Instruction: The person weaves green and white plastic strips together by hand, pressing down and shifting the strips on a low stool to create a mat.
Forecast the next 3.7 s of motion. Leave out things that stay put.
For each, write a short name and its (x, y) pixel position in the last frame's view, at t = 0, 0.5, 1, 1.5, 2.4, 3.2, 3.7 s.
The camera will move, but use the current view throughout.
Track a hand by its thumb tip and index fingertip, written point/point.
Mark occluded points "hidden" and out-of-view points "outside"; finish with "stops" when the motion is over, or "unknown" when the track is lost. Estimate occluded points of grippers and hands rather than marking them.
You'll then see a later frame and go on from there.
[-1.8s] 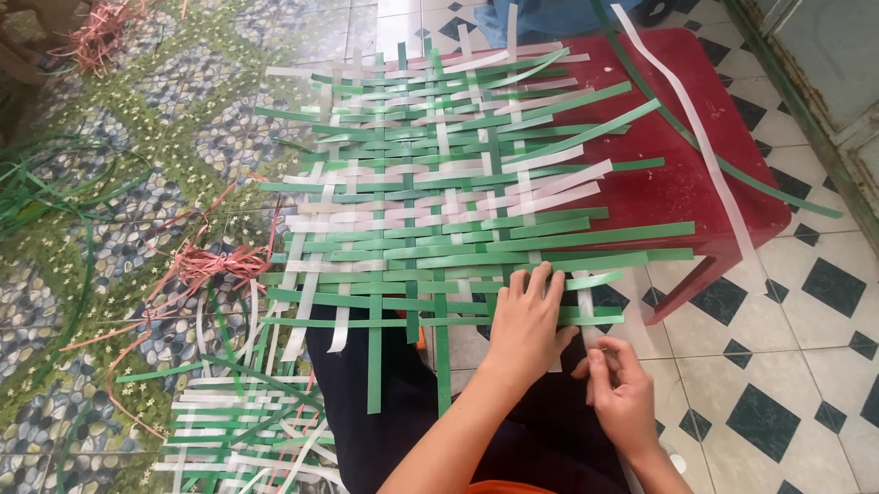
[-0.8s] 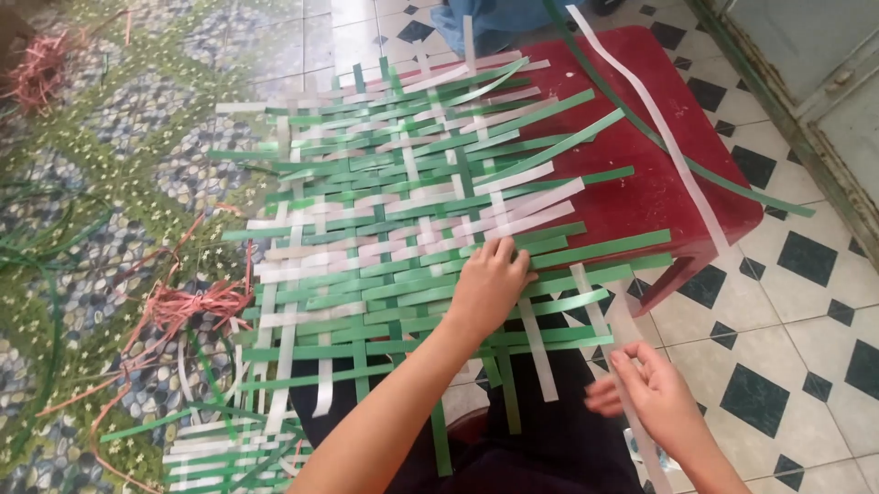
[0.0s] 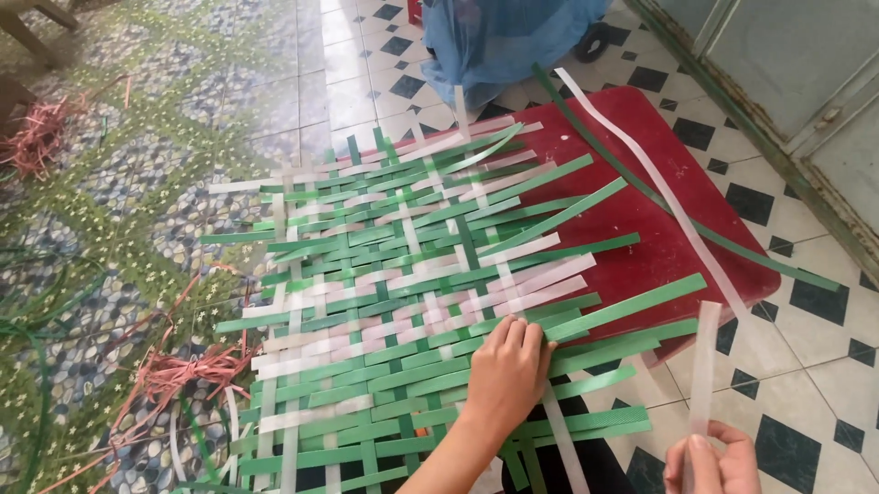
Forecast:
translucent white plastic strip: (702, 398) (651, 400) (653, 407) (645, 396) (633, 407) (635, 433) (635, 438)
green and white woven mat: (398, 302) (397, 313) (397, 315) (395, 316) (393, 316) (397, 331) (401, 327)
left hand: (552, 341)/(536, 344) (553, 348)/(535, 347) (554, 348)/(534, 347) (553, 349)/(535, 350) (551, 349)/(533, 352) (609, 467)/(595, 442) (613, 445)/(594, 442)
right hand: (691, 434)/(690, 429) (656, 418)/(650, 422) (659, 422)/(648, 421) (659, 426)/(643, 411) (664, 425)/(644, 411) (650, 459)/(646, 441) (662, 459)/(645, 429)

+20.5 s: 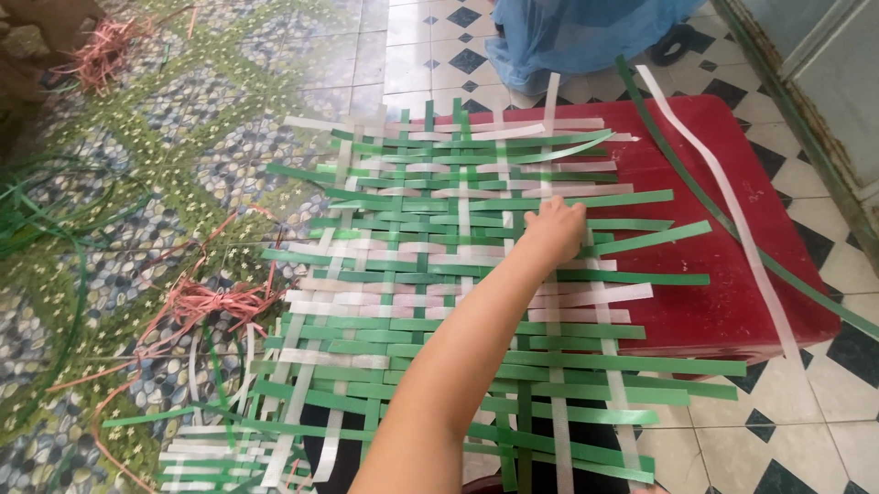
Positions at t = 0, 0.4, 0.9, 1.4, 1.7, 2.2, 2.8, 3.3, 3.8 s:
translucent white plastic strip: hidden hidden hidden (611, 363) (611, 367) (613, 357) (610, 336) (607, 356) (614, 361)

